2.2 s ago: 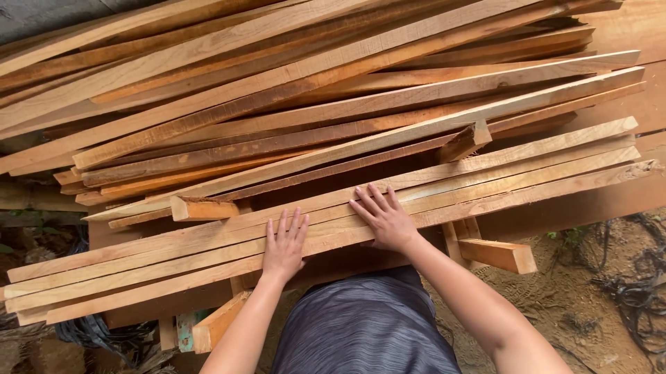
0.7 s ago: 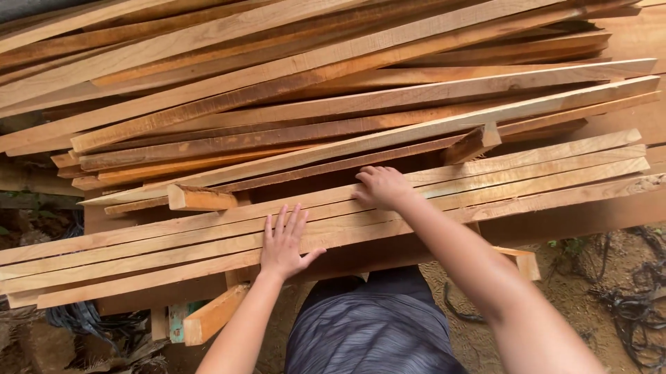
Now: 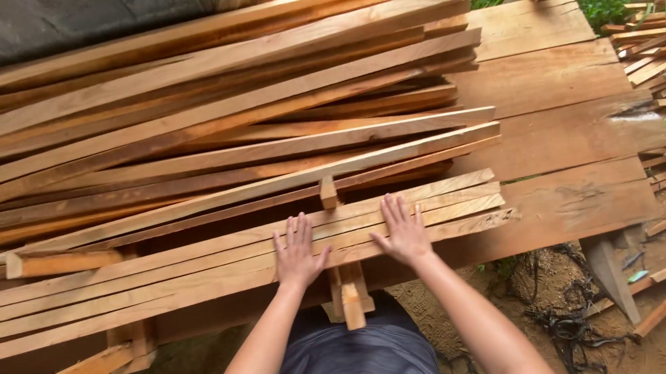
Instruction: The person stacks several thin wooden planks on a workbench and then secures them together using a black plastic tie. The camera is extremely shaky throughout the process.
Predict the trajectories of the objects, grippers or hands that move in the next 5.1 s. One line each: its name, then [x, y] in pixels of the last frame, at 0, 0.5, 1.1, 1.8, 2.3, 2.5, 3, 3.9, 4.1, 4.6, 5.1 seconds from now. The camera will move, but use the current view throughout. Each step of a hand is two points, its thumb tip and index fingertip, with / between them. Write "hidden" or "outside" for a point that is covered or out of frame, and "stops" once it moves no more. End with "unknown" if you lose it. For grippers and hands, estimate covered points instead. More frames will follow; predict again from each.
bundle of pale wooden planks: [234, 261] [234, 261] [234, 261] [247, 249] [249, 246] [243, 256] [243, 256] [243, 256] [243, 256] [238, 264] [244, 264]
left hand: [329, 246]/[306, 216] [325, 242]/[303, 213] [432, 228]/[401, 185] [453, 232]/[427, 181] [453, 233]/[429, 182] [449, 233]/[424, 182] [359, 247]/[344, 218] [292, 282]/[282, 238] [256, 288]/[245, 245] [203, 308]/[191, 255] [206, 304]/[203, 259]
right hand: [369, 232]/[382, 199] [366, 230]/[381, 195] [470, 191]/[485, 167] [483, 178]/[460, 186] [483, 177]/[474, 179] [466, 180]/[466, 166] [369, 229]/[378, 200] [364, 221]/[382, 192] [334, 231]/[353, 211] [225, 298]/[212, 247] [235, 300]/[213, 254]

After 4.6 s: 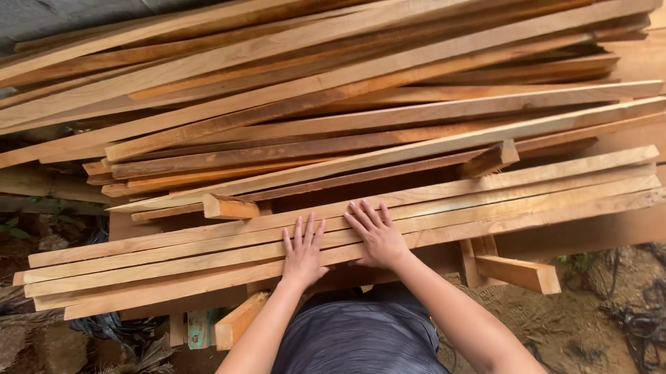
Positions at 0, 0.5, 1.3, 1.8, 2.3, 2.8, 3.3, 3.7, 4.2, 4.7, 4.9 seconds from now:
bundle of pale wooden planks: [349, 231] [352, 232] [330, 243] [331, 244] [336, 244] [342, 244] [347, 240] [352, 243] [346, 239] [337, 243] [349, 246]
left hand: [326, 268]/[320, 217] [327, 265]/[330, 222] [292, 245]/[305, 244] [282, 255]/[298, 252] [294, 258]/[310, 252] [302, 257]/[314, 255] [331, 239]/[333, 253] [333, 207]/[319, 221] [252, 221]/[258, 223] [196, 230]/[197, 243] [176, 235]/[171, 228]
right hand: [355, 260]/[347, 211] [360, 264]/[342, 218] [307, 229]/[319, 206] [299, 221]/[312, 220] [309, 226]/[327, 217] [313, 225]/[329, 223] [326, 218]/[355, 209] [330, 221]/[360, 212] [260, 239]/[263, 219] [194, 259]/[207, 243] [190, 259]/[199, 243]

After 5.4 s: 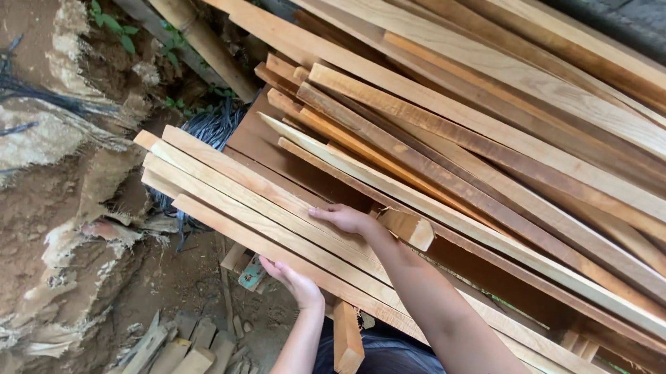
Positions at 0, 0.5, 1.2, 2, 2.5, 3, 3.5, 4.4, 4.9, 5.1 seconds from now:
bundle of pale wooden planks: [421, 301] [418, 303] [428, 307] [426, 295] [426, 295] [439, 301] [423, 308] stops
left hand: [273, 265]/[262, 258] [289, 255]/[306, 246] [282, 251]/[300, 239] [280, 265]/[283, 260] outside [501, 343]/[485, 304] [489, 344]/[477, 297] [493, 332]/[474, 298] [489, 332]/[468, 300] [488, 332]/[467, 299]
right hand: [310, 214]/[321, 213] [305, 201]/[313, 215] [297, 197]/[301, 215] [342, 229]/[348, 222] [511, 332]/[512, 323] [499, 309]/[494, 319] [491, 308]/[490, 307] [476, 299]/[473, 297] [467, 291]/[464, 287] [469, 292]/[462, 292]

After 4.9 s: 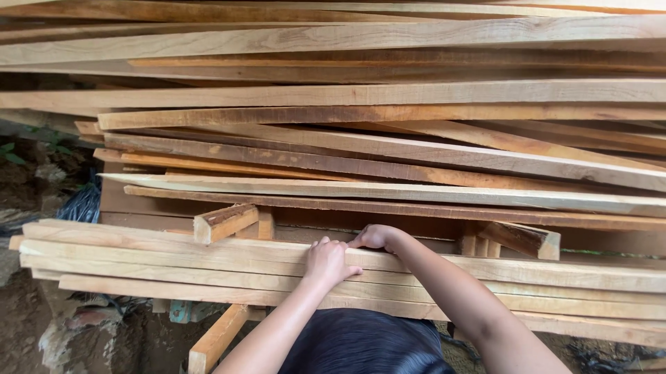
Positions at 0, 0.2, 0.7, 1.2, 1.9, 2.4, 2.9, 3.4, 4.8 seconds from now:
bundle of pale wooden planks: [354, 278] [353, 278] [353, 272] [355, 262] [356, 243] [363, 251] [367, 238] [361, 233] [356, 227]
left hand: [363, 275]/[341, 255] [363, 275]/[340, 255] [364, 285]/[342, 256] [364, 294]/[348, 245] [338, 304]/[350, 263] [317, 295]/[335, 274] [319, 289]/[337, 259] [330, 299]/[338, 253] [330, 298]/[339, 250]
right hand: [348, 246]/[354, 243] [348, 247]/[352, 248] [353, 272]/[382, 268] [350, 264]/[375, 254] [370, 321]/[391, 283] [411, 307]/[398, 278] [399, 305]/[394, 265] [432, 320]/[450, 305] [446, 297]/[436, 278]

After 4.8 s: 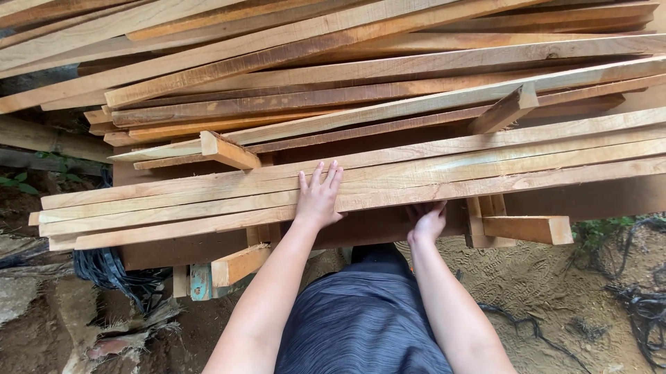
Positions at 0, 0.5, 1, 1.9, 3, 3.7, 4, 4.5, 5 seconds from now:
bundle of pale wooden planks: [359, 182] [357, 182] [356, 181] [367, 185] [350, 194] [318, 182] [315, 210] [307, 221] [313, 209]
left hand: [340, 218]/[339, 167] [342, 218]/[340, 167] [341, 219]/[339, 168] [339, 216]/[347, 172] [295, 211]/[311, 216] [227, 301]/[242, 293] [199, 264]/[224, 243] [203, 253]/[235, 238] [205, 257]/[231, 242]
right hand: [448, 200]/[438, 194] [419, 203]/[416, 197] [399, 206]/[396, 199] [394, 188]/[387, 192] [326, 182]/[342, 175] [238, 220]/[226, 206] [193, 213]/[223, 192] [188, 212]/[222, 206] [190, 219]/[229, 207]

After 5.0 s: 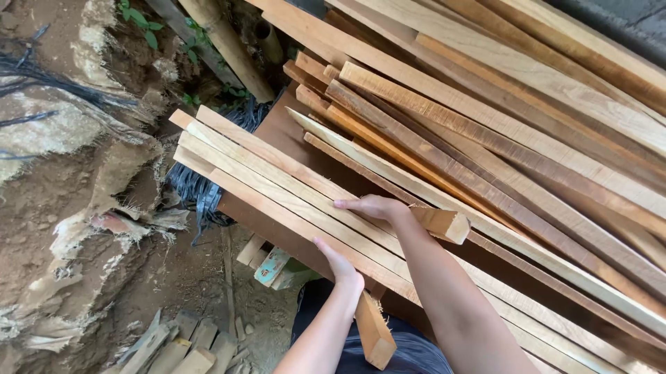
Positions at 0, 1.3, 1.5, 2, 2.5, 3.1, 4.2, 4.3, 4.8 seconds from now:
bundle of pale wooden planks: [447, 291] [449, 282] [448, 279] [447, 282] [447, 279] [445, 274] [441, 287] stops
left hand: [314, 240]/[330, 232] [325, 239]/[340, 232] [325, 239]/[341, 234] [326, 238]/[335, 236] [327, 233]/[333, 231] [336, 223]/[339, 224] [268, 265]/[272, 261] [251, 255]/[253, 250] [201, 206]/[197, 197]
right hand: [337, 206]/[357, 206] [350, 211]/[349, 211] [349, 213]/[354, 212] [352, 222]/[372, 199] [352, 222]/[368, 204] [348, 215]/[358, 201] [287, 251]/[289, 238] [252, 270]/[253, 255] [222, 213]/[223, 205]

